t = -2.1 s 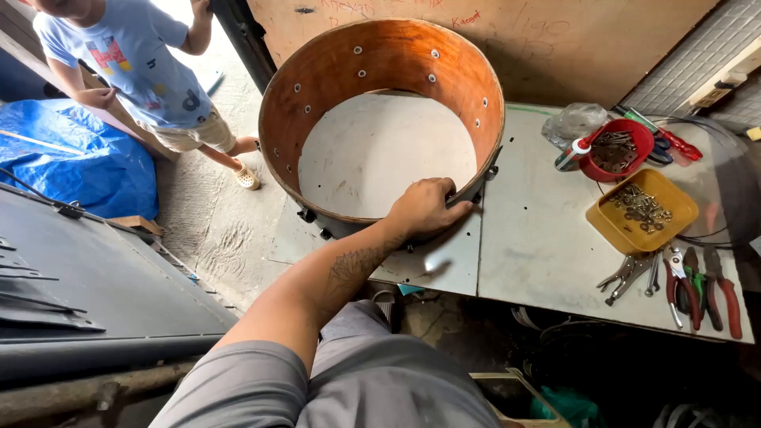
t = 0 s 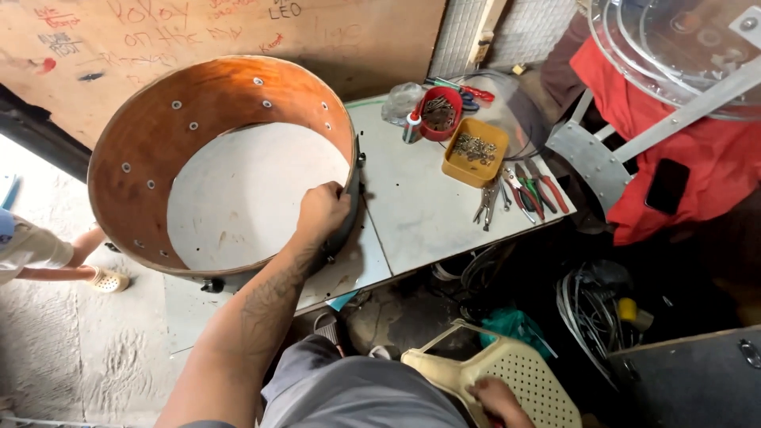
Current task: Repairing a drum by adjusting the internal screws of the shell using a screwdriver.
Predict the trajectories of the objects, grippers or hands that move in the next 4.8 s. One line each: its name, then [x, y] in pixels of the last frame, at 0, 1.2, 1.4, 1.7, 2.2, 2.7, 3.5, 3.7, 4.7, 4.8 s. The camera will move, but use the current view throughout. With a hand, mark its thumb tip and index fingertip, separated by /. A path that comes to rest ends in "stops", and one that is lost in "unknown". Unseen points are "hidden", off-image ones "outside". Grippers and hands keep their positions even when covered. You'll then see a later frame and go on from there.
red and black screwdriver: hidden [292, 178] [302, 185] [308, 184] stops
cream perforated plastic stool: [509, 383] [485, 368] stops
left hand: [343, 197]/[342, 202] [281, 193]/[286, 179] [290, 197]/[296, 184] [294, 197]/[302, 184] [296, 197]/[303, 183] [291, 181]/[292, 176] [288, 179]/[294, 185] [285, 180]/[295, 185] [287, 170]/[292, 171] [287, 170]/[292, 185]
right hand: [464, 380]/[474, 372] [345, 196]/[378, 180] [337, 195]/[376, 172] [334, 191]/[357, 184] [336, 194]/[364, 183] [337, 200]/[371, 174] [336, 200]/[368, 172] [334, 198]/[362, 174] stops

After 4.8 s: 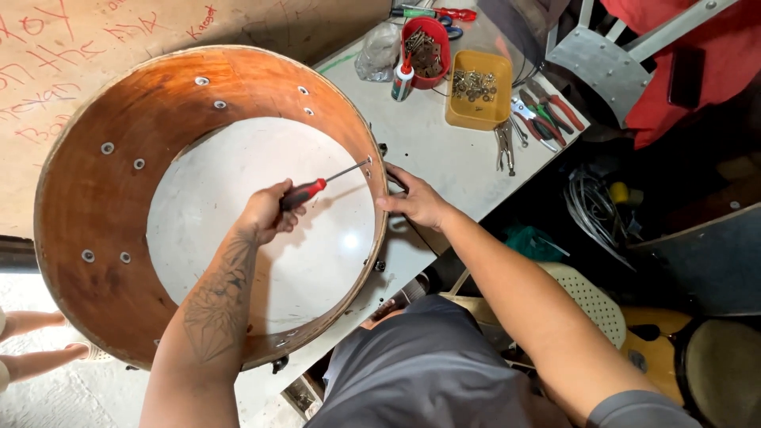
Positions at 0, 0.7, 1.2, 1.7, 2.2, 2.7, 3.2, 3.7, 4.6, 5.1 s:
wooden drum shell: [212, 209] [213, 210] [215, 212] [256, 202] [256, 210] [254, 212] [253, 222] stops
red and black screwdriver: [316, 185] [320, 185] [317, 180] [298, 188] [339, 192] [348, 198] [348, 191] stops
left hand: [290, 181]/[302, 195] [306, 196]/[298, 186] [300, 189]/[291, 177] [280, 199]/[268, 187] [322, 203]/[311, 191] [333, 209]/[322, 199] [332, 202]/[322, 195] stops
right hand: [376, 203]/[383, 164] [376, 203]/[381, 165] [366, 222]/[384, 174] [401, 164]/[395, 123] [449, 144]/[457, 132] [410, 221]/[416, 180] [406, 211]/[410, 177] [405, 213]/[409, 178] [406, 212]/[410, 178] [409, 208]/[413, 173]

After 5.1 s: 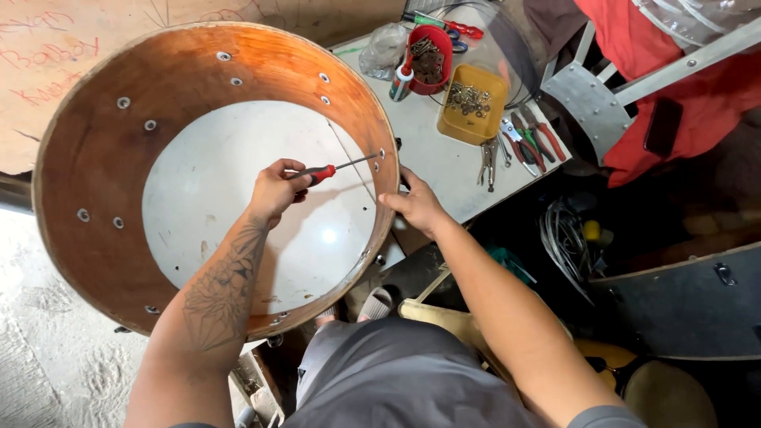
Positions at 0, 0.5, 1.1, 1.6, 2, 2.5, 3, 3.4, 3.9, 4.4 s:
wooden drum shell: [218, 182] [215, 182] [218, 179] [216, 182] [216, 183] [213, 184] [217, 182] [218, 183] [215, 169] [225, 167]
red and black screwdriver: [328, 171] [327, 171] [329, 171] [327, 166] [329, 170] [328, 167] [329, 169] [330, 167] [290, 140] [302, 146]
left hand: [309, 178]/[302, 169] [304, 170]/[304, 176] [301, 165]/[308, 179] [295, 164]/[300, 167] [301, 165]/[303, 173] [299, 163]/[303, 166] [303, 167]/[303, 169] [304, 166]/[303, 166] [256, 143]/[257, 143] [264, 149]/[268, 148]
right hand: [381, 198]/[391, 166] [378, 197]/[390, 166] [376, 193]/[389, 165] [376, 200]/[394, 153] [371, 204]/[390, 157] [374, 206]/[390, 156] [377, 207]/[392, 157] [377, 198]/[396, 163] [371, 198]/[379, 171] [395, 103]/[411, 82]

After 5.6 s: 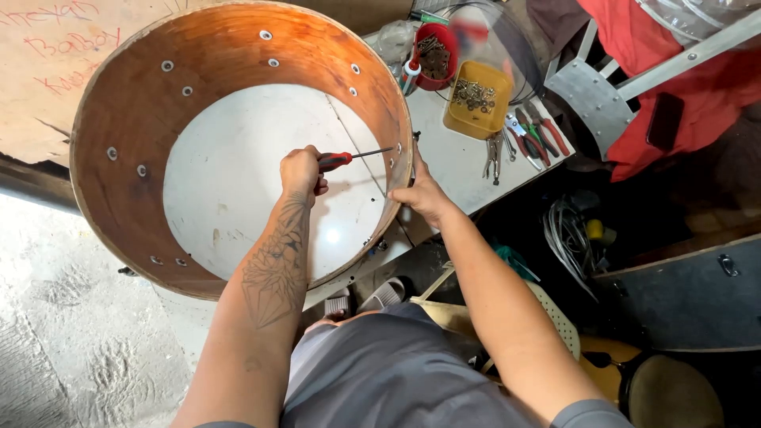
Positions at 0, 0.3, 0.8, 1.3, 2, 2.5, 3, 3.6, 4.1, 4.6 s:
red and black screwdriver: [345, 158] [345, 159] [344, 157] [345, 152] [344, 154] [344, 153] [345, 157] [345, 160] [346, 157] [300, 97]
left hand: [316, 158]/[318, 161] [317, 159]/[318, 161] [310, 148]/[319, 164] [322, 153]/[307, 148] [317, 141]/[321, 158] [312, 141]/[318, 164] [317, 149]/[318, 159] [316, 149]/[319, 161] [323, 151]/[312, 151] [262, 83]/[254, 88]
right hand: [391, 193]/[415, 143] [391, 193]/[414, 143] [388, 192]/[411, 143] [389, 194]/[412, 145] [388, 195]/[411, 150] [389, 194]/[412, 149] [389, 196]/[412, 151] [392, 197]/[414, 151] [393, 196]/[417, 149] [386, 196]/[403, 161]

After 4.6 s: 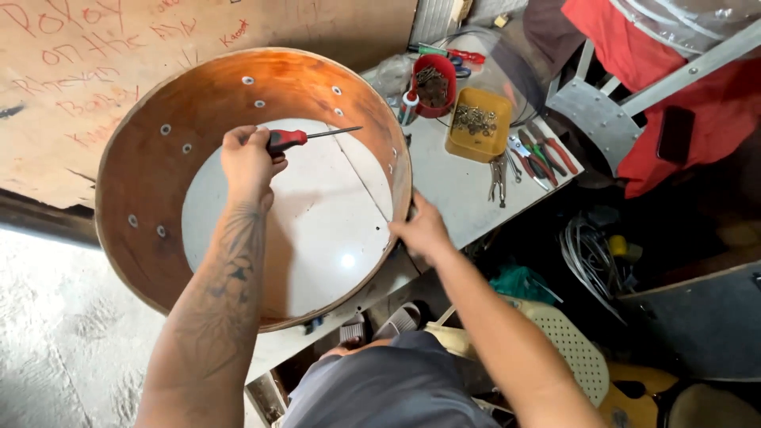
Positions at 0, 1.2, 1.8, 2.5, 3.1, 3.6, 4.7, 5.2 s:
red and black screwdriver: [298, 138] [364, 181] stops
left hand: [261, 128]/[255, 132] [336, 182]/[319, 188] [338, 184]/[323, 186] [334, 178]/[323, 185] [336, 179]/[320, 187] [330, 174]/[317, 185] [324, 175]/[334, 191] [333, 182]/[327, 189]
right hand: [384, 229]/[401, 193] [408, 206]/[425, 172] stops

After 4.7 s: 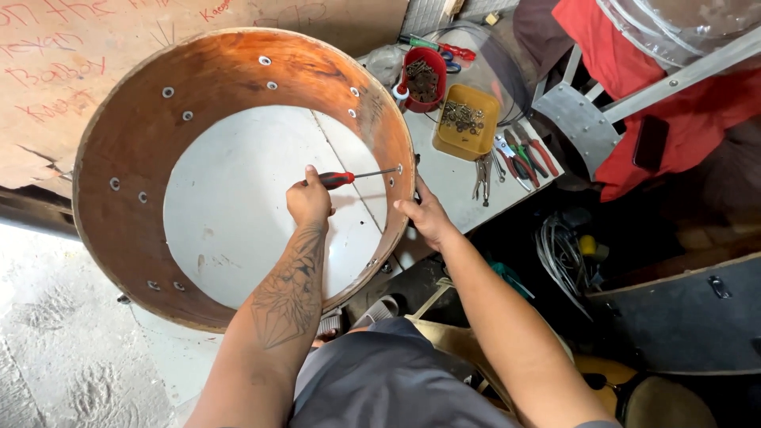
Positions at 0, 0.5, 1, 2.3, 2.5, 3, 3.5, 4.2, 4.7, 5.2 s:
wooden drum shell: [244, 181] [242, 180] [247, 182] [227, 180] stops
red and black screwdriver: [347, 178] [344, 177] [343, 170] [331, 166] [327, 173] [328, 177] [333, 178] stops
left hand: [308, 167]/[318, 184] [317, 174]/[310, 181] [315, 163]/[304, 163] [301, 166]/[289, 168] [296, 169]/[287, 173] [299, 173]/[292, 175] [301, 174]/[295, 177] [296, 164]/[300, 177] [301, 169]/[298, 170] [303, 165]/[295, 172]
right hand: [394, 203]/[408, 171] [395, 204]/[408, 171] [380, 222]/[410, 196] [379, 202]/[396, 170] [377, 204]/[393, 171] [382, 207]/[394, 168] stops

